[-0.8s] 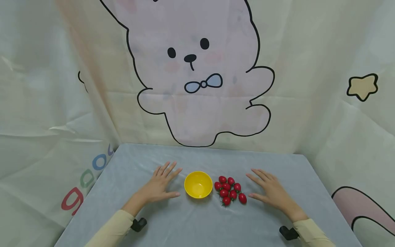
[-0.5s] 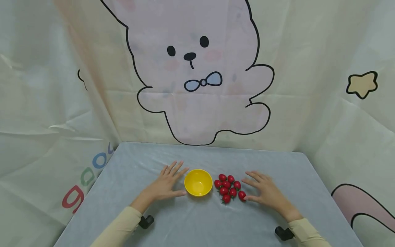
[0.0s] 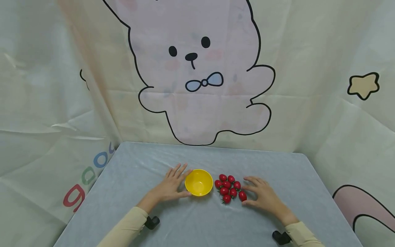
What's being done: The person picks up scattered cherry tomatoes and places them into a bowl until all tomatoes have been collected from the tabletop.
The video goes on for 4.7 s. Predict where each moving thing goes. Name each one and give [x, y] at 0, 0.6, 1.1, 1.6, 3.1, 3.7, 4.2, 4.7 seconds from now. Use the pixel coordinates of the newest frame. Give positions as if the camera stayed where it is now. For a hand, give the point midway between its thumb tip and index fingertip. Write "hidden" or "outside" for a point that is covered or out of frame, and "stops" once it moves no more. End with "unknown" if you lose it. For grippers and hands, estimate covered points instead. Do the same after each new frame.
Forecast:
red cherry tomato: [243, 196] [243, 196] [244, 193] [237, 186] [221, 177] [207, 177] [201, 178] [199, 180]
right hand: [245, 197] [245, 200] [246, 197] [239, 190] [222, 181] [209, 180] [202, 181] [200, 182]

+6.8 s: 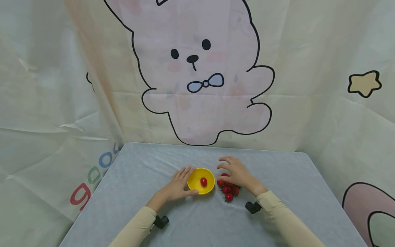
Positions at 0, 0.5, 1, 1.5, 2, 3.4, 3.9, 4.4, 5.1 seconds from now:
red cherry tomato: hidden hidden [228, 183] [228, 183] [227, 183] [228, 181] [228, 177] [227, 174] [223, 170]
right hand: [220, 175] [230, 179] [231, 182] [231, 185] [230, 186] [230, 184] [230, 180] [229, 176] [225, 174]

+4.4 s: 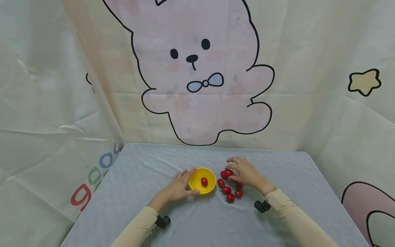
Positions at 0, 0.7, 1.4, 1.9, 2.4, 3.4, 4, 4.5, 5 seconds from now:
red cherry tomato: [228, 174] [224, 170] [215, 171] [208, 174] [205, 179] [203, 183] [203, 183] [201, 188] [201, 188]
right hand: [230, 175] [225, 173] [216, 174] [209, 177] [206, 182] [204, 185] [203, 185] [204, 186] [209, 180]

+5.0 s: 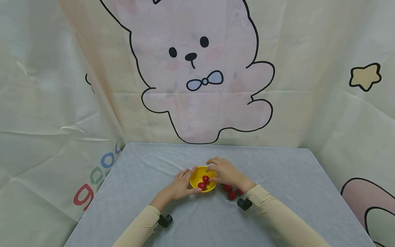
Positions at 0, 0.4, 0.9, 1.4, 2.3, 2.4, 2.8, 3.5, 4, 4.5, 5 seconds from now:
red cherry tomato: [222, 182] [222, 182] [222, 182] [222, 181] [221, 179] [221, 179] [220, 178] [221, 178] [222, 173] [220, 171] [218, 171]
right hand: [210, 178] [216, 176] [223, 178] [224, 181] [222, 181] [222, 181] [221, 181] [221, 180] [222, 177] [221, 174] [218, 174]

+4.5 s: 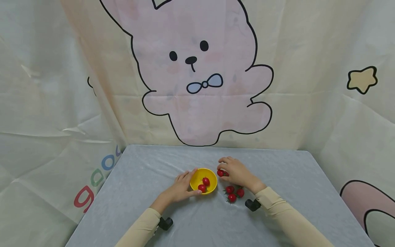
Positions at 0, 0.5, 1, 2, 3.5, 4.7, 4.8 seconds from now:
red cherry tomato: [220, 173] [218, 173] [214, 174] [212, 177] [208, 184] stops
right hand: [221, 176] [218, 176] [214, 176] [211, 182] [215, 180] [225, 176] [225, 177]

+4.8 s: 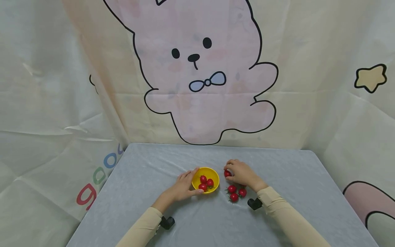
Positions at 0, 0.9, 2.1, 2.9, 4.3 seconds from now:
red cherry tomato: [228, 174] [229, 174] [227, 172] [220, 171] [214, 173]
right hand: [228, 176] [230, 176] [229, 175] [221, 174] [215, 176]

